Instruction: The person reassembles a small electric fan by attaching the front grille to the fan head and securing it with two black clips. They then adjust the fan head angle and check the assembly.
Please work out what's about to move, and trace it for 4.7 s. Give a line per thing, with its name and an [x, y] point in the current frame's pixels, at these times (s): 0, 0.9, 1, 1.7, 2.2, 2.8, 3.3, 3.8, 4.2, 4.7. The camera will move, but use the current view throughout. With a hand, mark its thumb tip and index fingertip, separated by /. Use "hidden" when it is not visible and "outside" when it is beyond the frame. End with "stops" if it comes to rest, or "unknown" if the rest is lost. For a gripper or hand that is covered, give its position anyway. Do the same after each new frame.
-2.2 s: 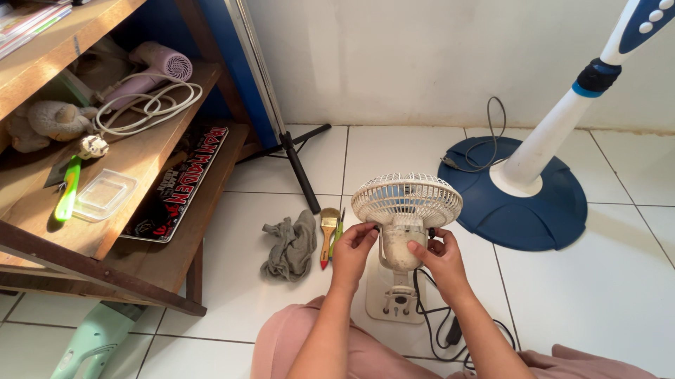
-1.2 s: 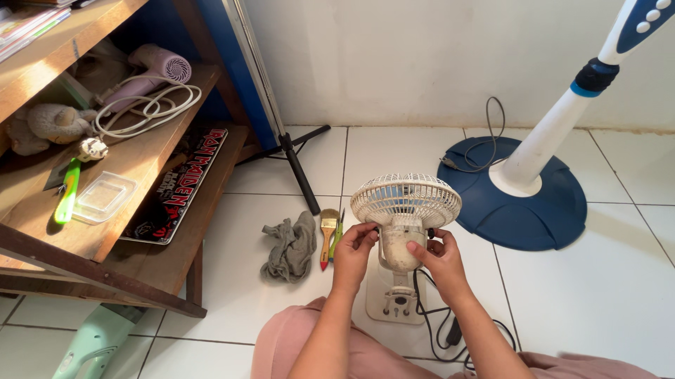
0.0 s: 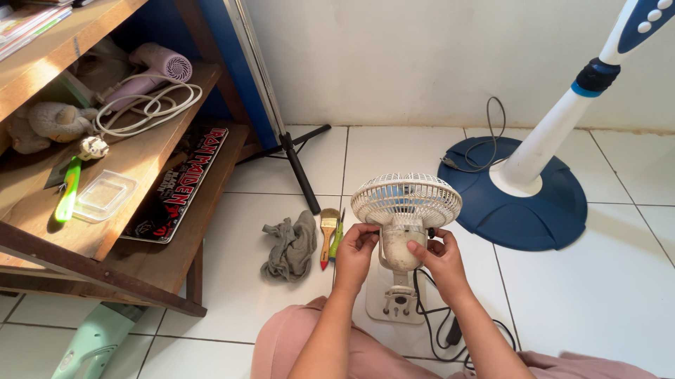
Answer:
left hand: [377, 237]/[377, 229] [423, 235]/[375, 223] [426, 236]/[376, 223] [422, 239]/[377, 225] stops
right hand: [412, 244]/[427, 231] [417, 244]/[429, 234] [420, 245]/[429, 235] [431, 231]/[430, 236] stops

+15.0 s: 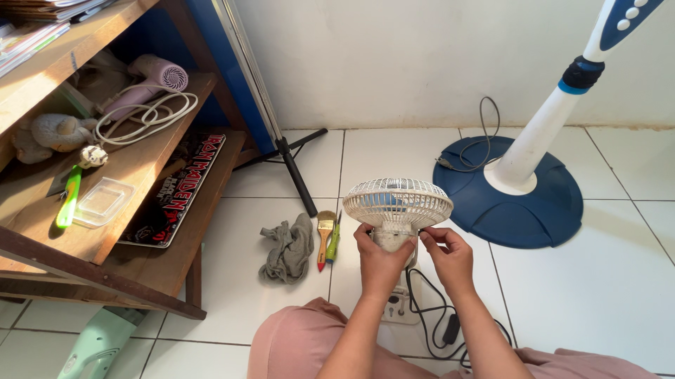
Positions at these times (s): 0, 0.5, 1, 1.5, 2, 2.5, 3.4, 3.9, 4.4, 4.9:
left hand: [413, 241]/[371, 225] [414, 240]/[371, 225] [397, 237]/[372, 227] [369, 228]/[369, 225] [371, 230]/[370, 230] [371, 227]/[371, 238] [371, 227]/[371, 238] [371, 236]/[370, 228] [370, 232]/[370, 226] [369, 239]/[366, 227]
right hand: [424, 236]/[424, 232] [423, 234]/[424, 234] [408, 241]/[426, 233] stops

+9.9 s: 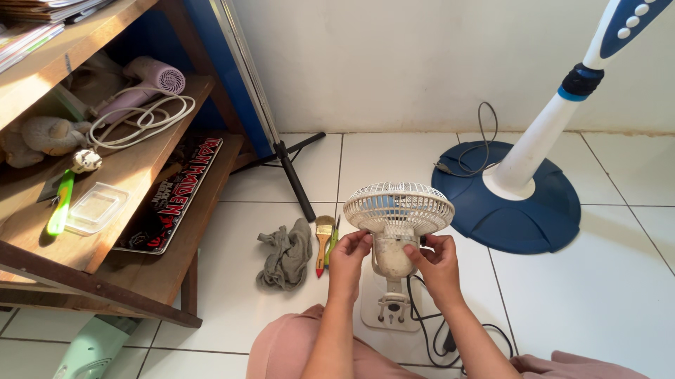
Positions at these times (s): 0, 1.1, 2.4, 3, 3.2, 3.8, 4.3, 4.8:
left hand: [368, 239]/[368, 233] [365, 231]/[364, 241] [367, 236]/[363, 235] [371, 242]/[365, 233] [370, 236]/[365, 239] [371, 242]/[369, 234] [371, 243]/[369, 233] [383, 241]/[370, 231]
right hand: [410, 248]/[425, 240] [409, 248]/[426, 240] [409, 248]/[426, 240] [411, 248]/[426, 240] [411, 249]/[426, 240] [411, 248]/[426, 240] [411, 248]/[427, 239] [427, 242]/[425, 241]

